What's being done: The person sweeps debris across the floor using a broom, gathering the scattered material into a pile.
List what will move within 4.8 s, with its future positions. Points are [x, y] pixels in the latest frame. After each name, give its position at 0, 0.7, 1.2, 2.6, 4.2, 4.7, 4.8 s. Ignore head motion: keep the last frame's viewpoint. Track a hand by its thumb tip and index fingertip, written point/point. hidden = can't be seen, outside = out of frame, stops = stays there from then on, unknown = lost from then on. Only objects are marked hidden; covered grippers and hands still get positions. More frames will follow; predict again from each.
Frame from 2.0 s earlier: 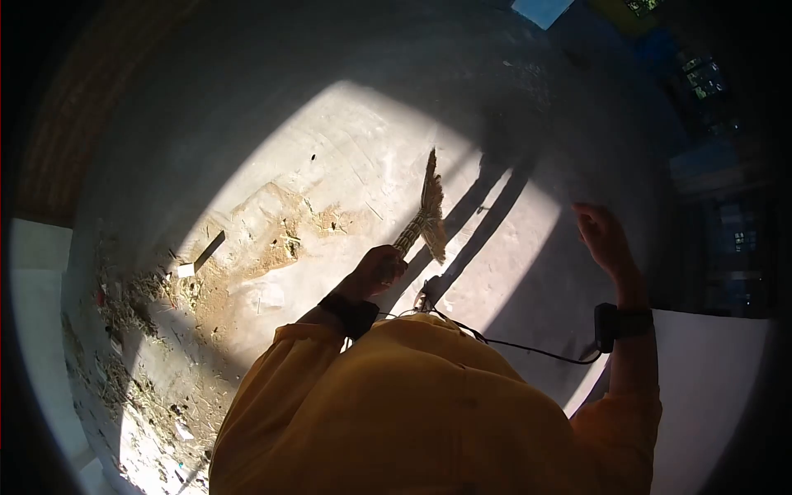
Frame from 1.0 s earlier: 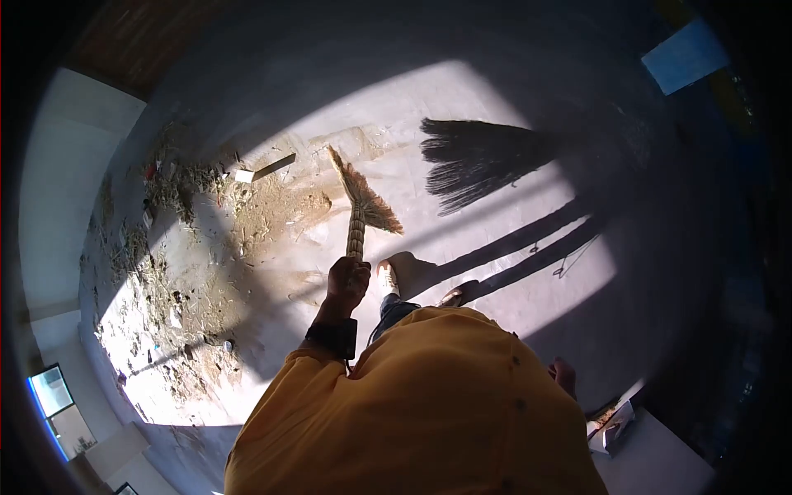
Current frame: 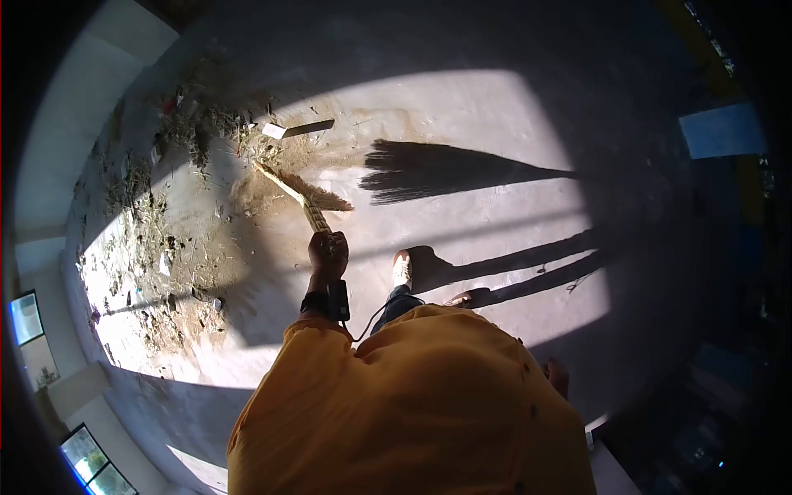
straw hand broom: [306, 202] [430, 203] [281, 171] [483, 108] [327, 59] [341, 29] [346, 22]
straw and dirt debris: [254, 173] [259, 140] [252, 140] [328, 61] [287, 42] [258, 158] [258, 158]
left hand: [326, 233]/[326, 239] [400, 223]/[409, 226] [308, 207]/[307, 215] [453, 123]/[459, 125] [359, 73]/[352, 75] [357, 50]/[357, 53] [367, 38]/[367, 41]
right hand: [548, 361]/[546, 361] [550, 354]/[545, 361] [555, 366]/[558, 360] [612, 270]/[608, 272] [576, 157]/[571, 163] [549, 79]/[547, 87] [543, 62]/[542, 69]

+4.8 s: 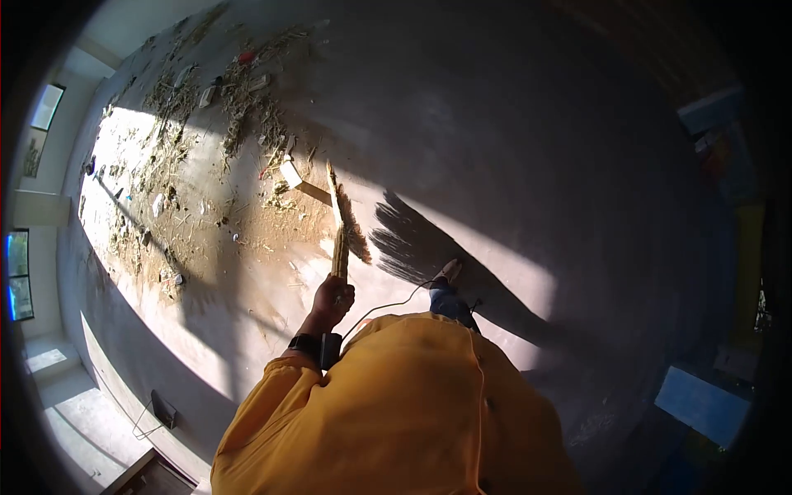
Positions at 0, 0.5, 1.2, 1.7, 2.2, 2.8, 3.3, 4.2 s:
straw hand broom: [343, 226] [373, 211] [368, 120] [419, 96] [477, 115] [329, 28] [389, 43] [344, 16]
straw and dirt debris: [272, 173] [272, 173] [272, 173] [272, 173] [272, 173] [272, 33] [280, 19] [287, 19]
left hand: [342, 279]/[339, 282] [376, 236]/[380, 240] [380, 106]/[384, 107] [444, 88]/[445, 92] [462, 101]/[464, 100] [370, 22]/[372, 24] [418, 28]/[420, 33] [384, 4]/[381, 13]
right hand: [520, 366]/[515, 366] [579, 218]/[576, 221] [551, 73]/[549, 77] [510, 8]/[510, 13] outside outside outside outside

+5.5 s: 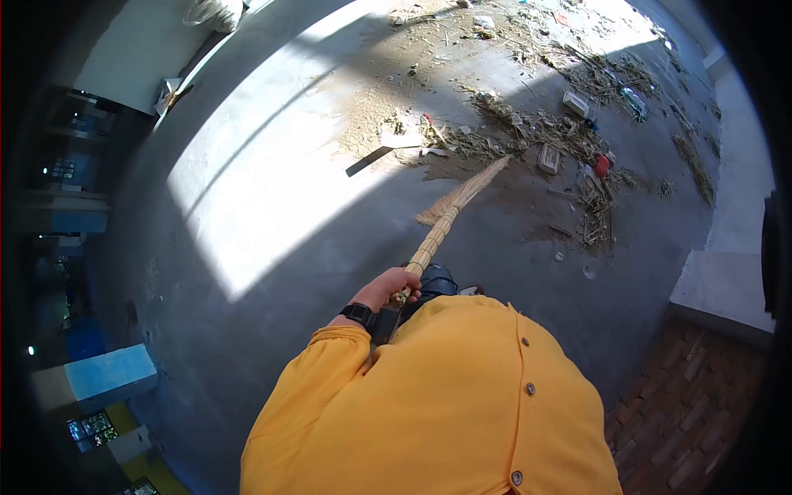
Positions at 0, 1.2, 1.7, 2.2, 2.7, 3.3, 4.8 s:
straw hand broom: [452, 210] [431, 171] [305, 206] [346, 193] [396, 151] [277, 208] [320, 167]
straw and dirt debris: [495, 139] [491, 120] [468, 123] [468, 123] [490, 122] [487, 129] [487, 129]
left hand: [418, 283]/[416, 284] [402, 232]/[401, 233] [313, 248]/[312, 251] [369, 234]/[368, 235] [370, 215]/[369, 217] [289, 230]/[288, 232] [317, 211]/[316, 214]
right hand: [571, 360]/[569, 355] [555, 357]/[554, 351] [557, 307]/[555, 302] [549, 341]/[548, 334] [544, 342]/[543, 336] [540, 304]/[539, 298] [518, 277]/[519, 272]

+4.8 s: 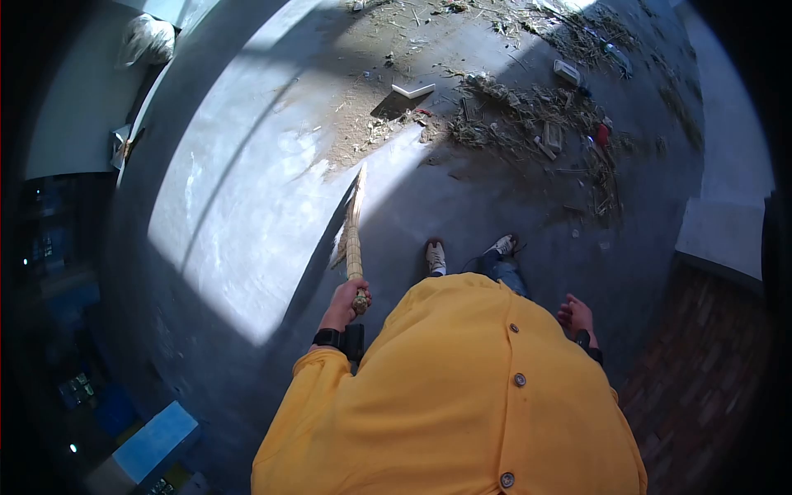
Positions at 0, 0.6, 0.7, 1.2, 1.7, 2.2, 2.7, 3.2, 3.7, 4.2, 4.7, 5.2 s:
straw hand broom: [351, 230] [508, 150] [516, 141] [375, 186] [316, 220] [421, 124] [299, 208] [348, 159] [345, 142] [260, 211] [353, 129] [327, 136]
white angled foam piece: [412, 90] [412, 90] [412, 90] [412, 90] [412, 90] [412, 90] [412, 90] [412, 90] [403, 47] [434, 71] stops
straw and dirt debris: [501, 124] [525, 108] [530, 105] [509, 105] [509, 105] [500, 96] [498, 94] [498, 94] [481, 89] [477, 90] [482, 85] [490, 88]
left hand: [366, 284]/[365, 286] [490, 202]/[486, 204] [493, 209]/[488, 209] [398, 259]/[394, 261] [365, 232]/[366, 235] [409, 210]/[405, 208] [316, 241]/[315, 244] [378, 204]/[378, 206] [352, 219]/[349, 219] [277, 240]/[277, 243] [374, 179]/[373, 181] [333, 199]/[332, 200]
right hand: [572, 303]/[570, 295] [608, 303]/[603, 301] [613, 282]/[608, 280] [599, 205]/[594, 199] [611, 247]/[607, 243] [592, 252]/[588, 247] [591, 215]/[587, 211] unknown

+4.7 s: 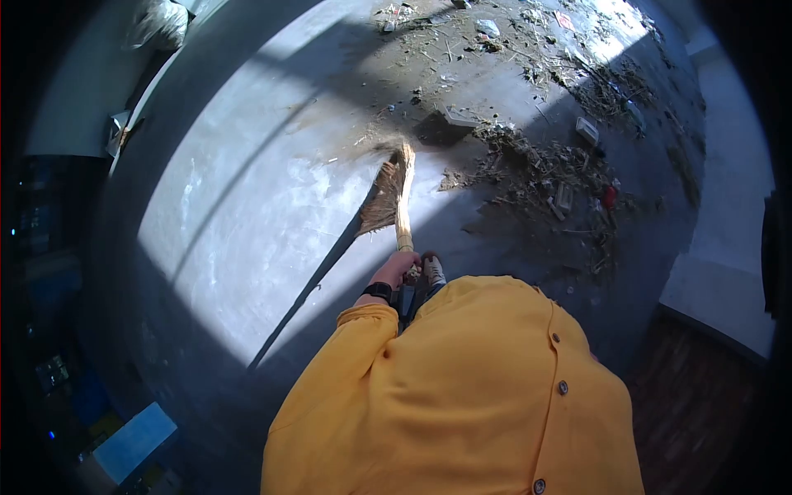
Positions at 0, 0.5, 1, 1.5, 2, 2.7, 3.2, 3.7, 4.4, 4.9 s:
straw hand broom: [396, 202] [375, 214] [337, 239] [488, 184] [402, 236] [346, 196] [432, 140] [300, 198] [417, 130] [350, 147]
white angled foam piece: [462, 118] [462, 118] [462, 118] [462, 118] [462, 118] [462, 118] [542, 110] [554, 118] stops
straw and dirt debris: [526, 167] [534, 172] [534, 172] [548, 174] [537, 168] [537, 168] [537, 152] [533, 149] [530, 137] [532, 170]
left hand: [414, 260]/[412, 261] [378, 287]/[375, 285] [380, 271]/[378, 272] [467, 249]/[462, 247] [414, 284]/[411, 286] [393, 221]/[393, 223] [418, 210]/[414, 208] [311, 227]/[310, 231] [419, 187]/[415, 187] [359, 203]/[356, 204]
right hand: [574, 349]/[572, 346] [583, 311]/[581, 304] [587, 336]/[585, 330] [575, 359]/[572, 354] [609, 306]/[605, 302] [610, 306]/[607, 299] [593, 307]/[590, 302] [604, 272]/[600, 266] [600, 311]/[598, 305] [594, 279]/[591, 274]

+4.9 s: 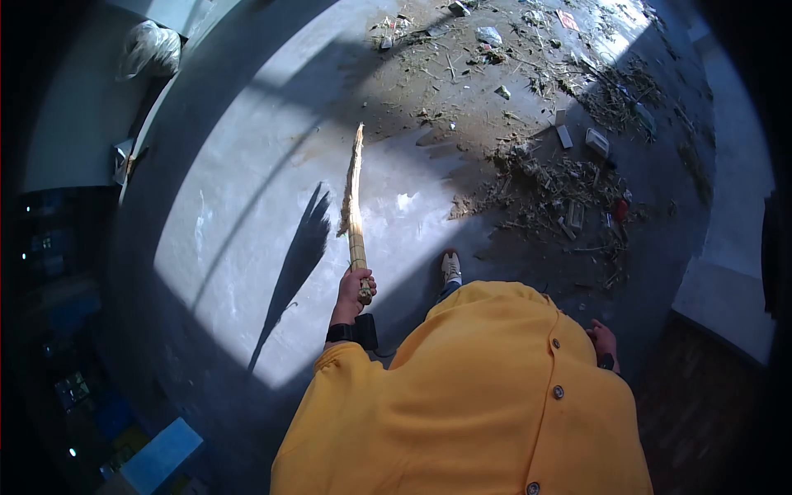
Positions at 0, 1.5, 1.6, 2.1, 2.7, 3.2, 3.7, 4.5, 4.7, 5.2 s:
straw hand broom: [354, 213] [432, 263] [415, 289] [441, 309] [585, 236] [546, 330] [496, 338] [609, 254] [573, 302] [521, 384]
straw and dirt debris: [542, 186] [542, 186] [542, 186] [542, 186] [605, 225] [609, 248] [609, 248] [586, 214] stops
left hand: [367, 271]/[365, 271] [432, 297]/[430, 297] [420, 312]/[418, 313] [468, 315]/[469, 317] [563, 287]/[558, 287] [536, 367]/[531, 364] [509, 346]/[508, 350] [590, 309]/[586, 308] [566, 347]/[561, 346] [527, 399]/[524, 399]
right hand: [596, 327]/[594, 320] [565, 400]/[564, 392] [559, 410]/[558, 403] [573, 427]/[572, 421] [596, 418]/[594, 412] [620, 398]/[618, 392] [612, 410]/[609, 406] [624, 398]/[621, 392] [638, 388]/[636, 381] [625, 391]/[622, 387]

